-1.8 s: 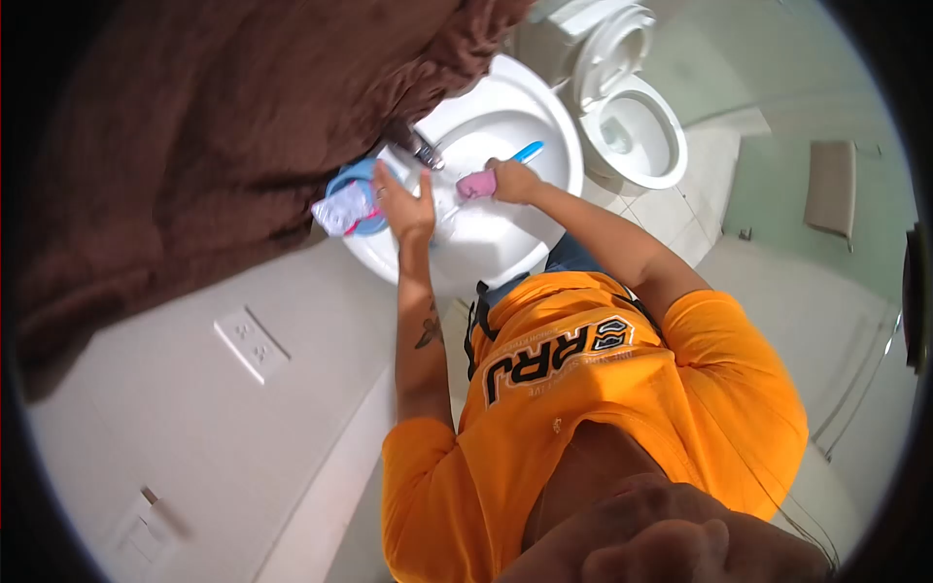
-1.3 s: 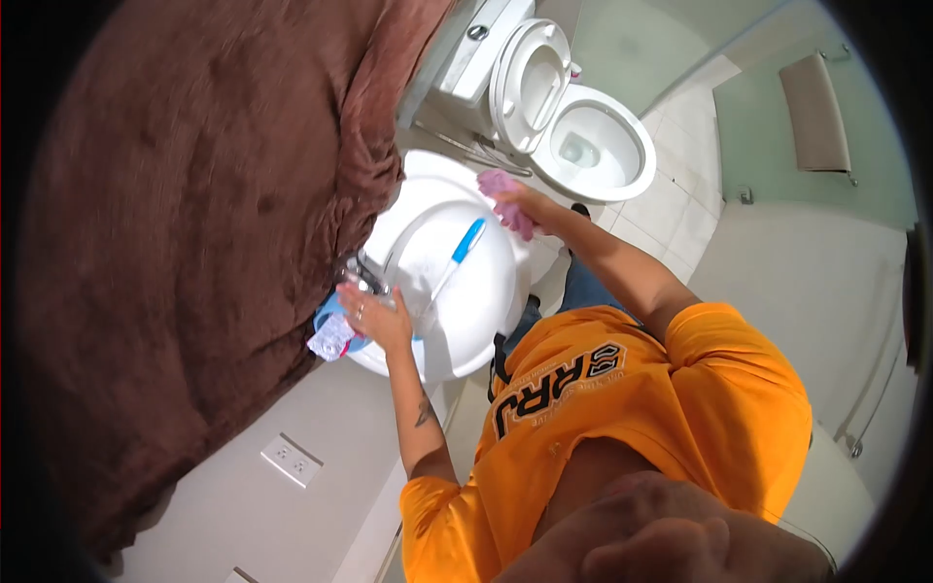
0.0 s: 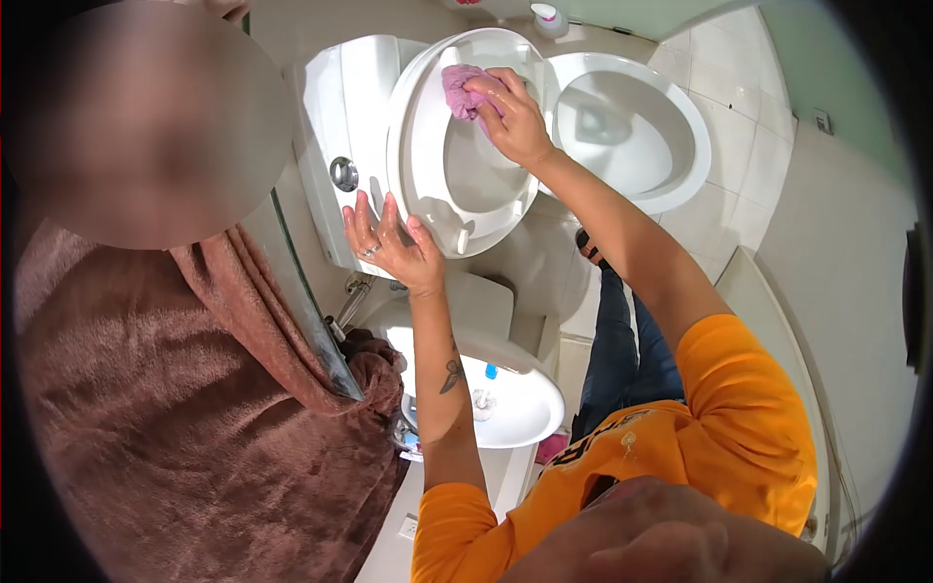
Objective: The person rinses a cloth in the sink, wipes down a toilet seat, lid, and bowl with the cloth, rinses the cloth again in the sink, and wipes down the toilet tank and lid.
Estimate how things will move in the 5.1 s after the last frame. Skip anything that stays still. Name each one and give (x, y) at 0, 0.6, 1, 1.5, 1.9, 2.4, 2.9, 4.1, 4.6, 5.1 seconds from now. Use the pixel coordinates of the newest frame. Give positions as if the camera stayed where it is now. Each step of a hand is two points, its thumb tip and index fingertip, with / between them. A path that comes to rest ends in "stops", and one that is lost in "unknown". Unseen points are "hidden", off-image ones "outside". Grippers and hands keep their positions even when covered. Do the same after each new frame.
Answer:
pink cloth: (466, 90) (485, 101) (518, 54) (488, 54) (492, 62) (549, 90) (528, 79) (536, 77) (523, 61) (535, 79)
right hand: (483, 99)/(469, 83) (492, 102)/(488, 78) (519, 69)/(514, 48) (487, 77)/(478, 57) (493, 83)/(482, 61) (552, 82)/(548, 72) (533, 73)/(525, 59) (529, 90)/(523, 73) (522, 78)/(515, 55) (533, 82)/(536, 70)

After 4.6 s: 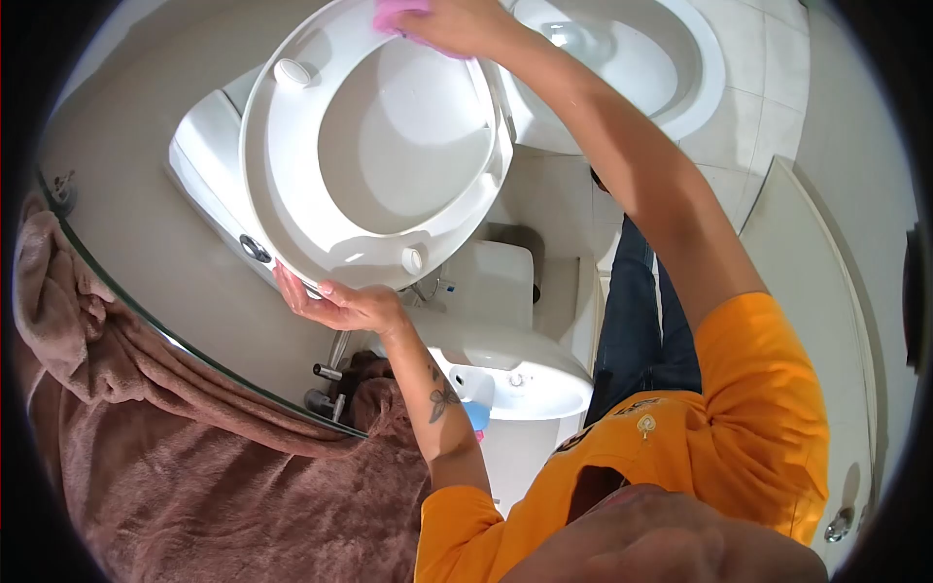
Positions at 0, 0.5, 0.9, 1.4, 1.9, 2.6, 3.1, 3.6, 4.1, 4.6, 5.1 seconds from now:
pink cloth: (399, 16) (436, 27) (521, 122) (509, 127) (501, 98) (476, 212) (466, 221) (438, 249) (489, 214) (418, 298) (535, 148)
right hand: (405, 38)/(388, 13) (431, 33)/(434, 15) (520, 115)/(519, 116) (512, 123)/(498, 112) (501, 103)/(490, 92) (479, 212)/(475, 192) (468, 226)/(460, 206) (448, 261)/(432, 232) (486, 215)/(480, 197) (436, 301)/(417, 284) (543, 150)/(531, 128)

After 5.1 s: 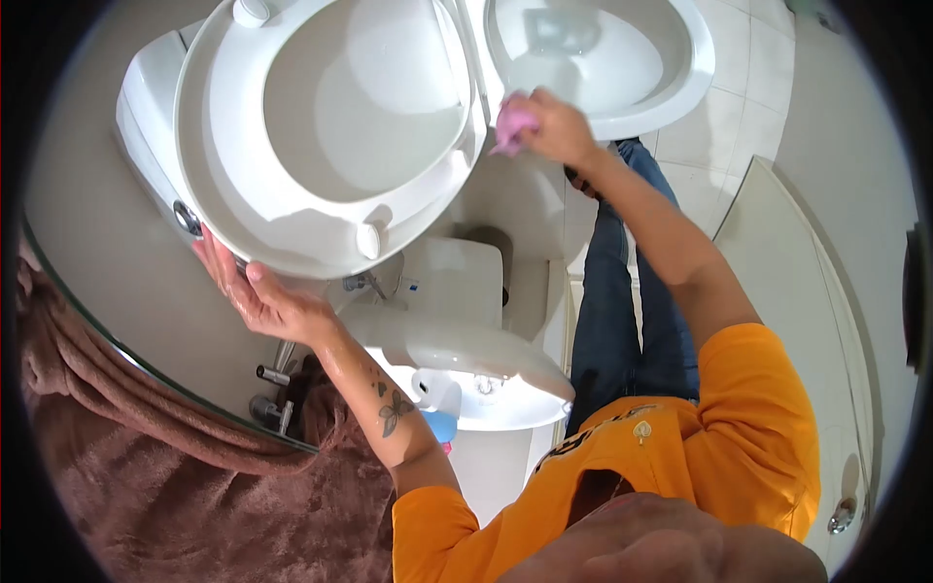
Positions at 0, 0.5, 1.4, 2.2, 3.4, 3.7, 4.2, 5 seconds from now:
pink cloth: (513, 124) (486, 40) outside (691, 25) outside (472, 7) (588, 121) outside
left hand: (247, 260)/(221, 230) (246, 260)/(214, 234) (247, 261)/(219, 232) (247, 257)/(217, 231) (250, 263)/(214, 234) (245, 259)/(203, 237) (250, 261)/(210, 229) (238, 260)/(214, 226)
right hand: (522, 127)/(509, 102) (479, 52)/(479, 34) outside (671, 29)/(712, 14) outside (480, 11)/outside (607, 127)/(584, 119) outside

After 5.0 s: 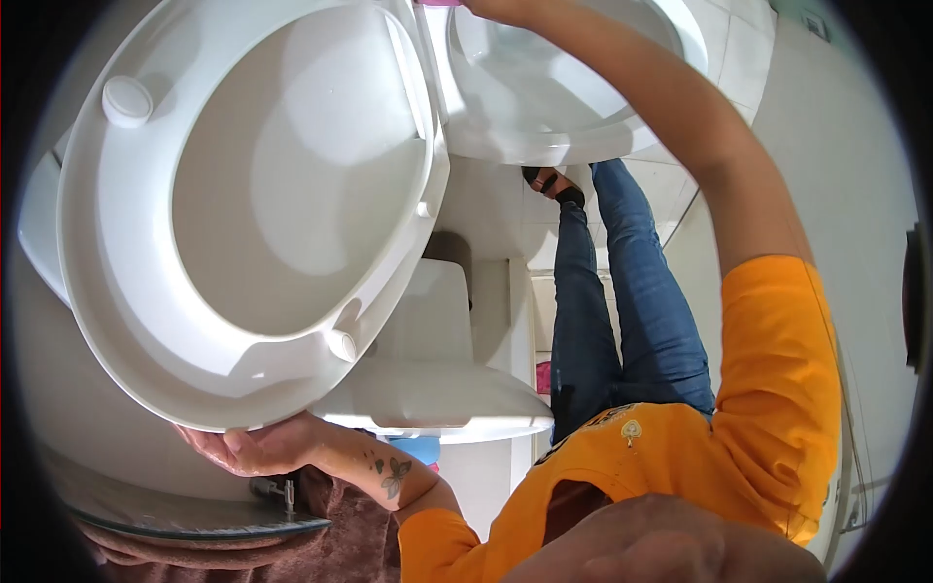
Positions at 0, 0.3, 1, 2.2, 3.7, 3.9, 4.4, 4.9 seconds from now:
pink cloth: (439, 3) (443, 19) (453, 54) hidden (629, 71) (461, 143) (713, 83) hidden
right hand: outside outside (449, 64)/(437, 52) outside (634, 83)/(617, 54) (481, 153)/(463, 143) (710, 89)/(708, 68) outside

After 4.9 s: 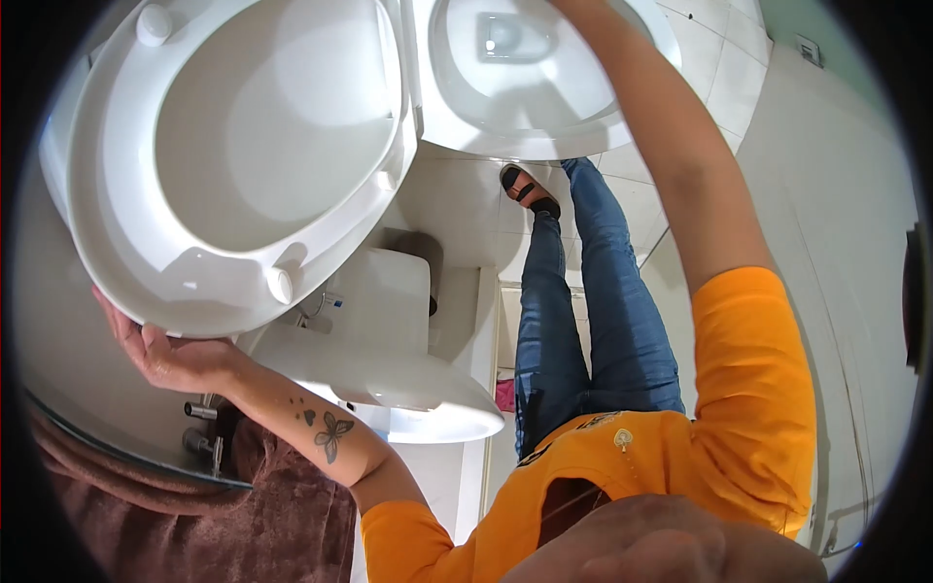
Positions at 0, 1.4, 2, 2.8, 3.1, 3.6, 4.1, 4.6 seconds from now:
pink cloth: hidden (413, 44) (479, 216) (449, 124) (610, 122) (667, 141) (713, 161) (744, 161)
white toilet seat: (255, 131) (255, 131) (255, 131) (255, 131) (255, 131) (252, 132) (365, 118) (558, 50)
left hand: (144, 322)/(117, 274) (143, 323)/(115, 276) (144, 335)/(130, 275) (148, 329)/(122, 276) (145, 329)/(125, 273) (147, 333)/(132, 277) (435, 316)/(311, 252) (650, 147)/(670, 103)
right hand: outside (404, 11)/outside (472, 199)/(461, 187) (443, 104)/(449, 86) (616, 130)/(605, 117) outside (708, 131)/(715, 128) (747, 140)/(757, 127)

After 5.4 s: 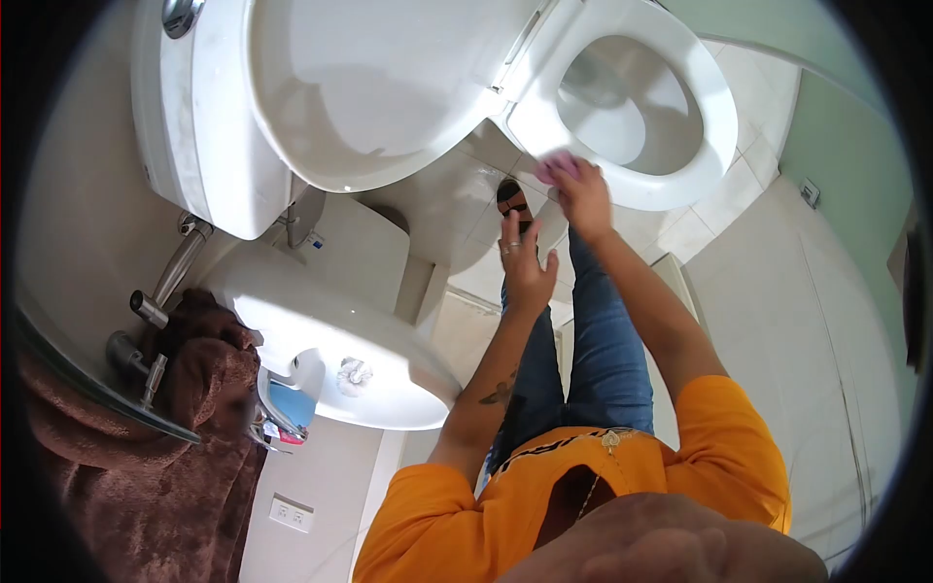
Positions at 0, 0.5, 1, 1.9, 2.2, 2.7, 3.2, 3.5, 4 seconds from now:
pink cloth: (558, 168) (582, 33) (481, 109) (485, 23) outside outside (385, 159) (511, 105) (546, 11)
left hand: (550, 248)/(539, 217) (357, 214)/(304, 176) (344, 241)/(305, 169) (336, 270)/(314, 172) (337, 265)/(307, 169) (338, 265)/(305, 167) (343, 251)/(308, 160) (343, 242)/(315, 164) (358, 178)/(346, 152)
right hand: (569, 185)/(555, 164) (582, 12)/outside (484, 128)/(481, 107) outside outside outside (402, 170)/(381, 163) (514, 105)/(507, 95) outside

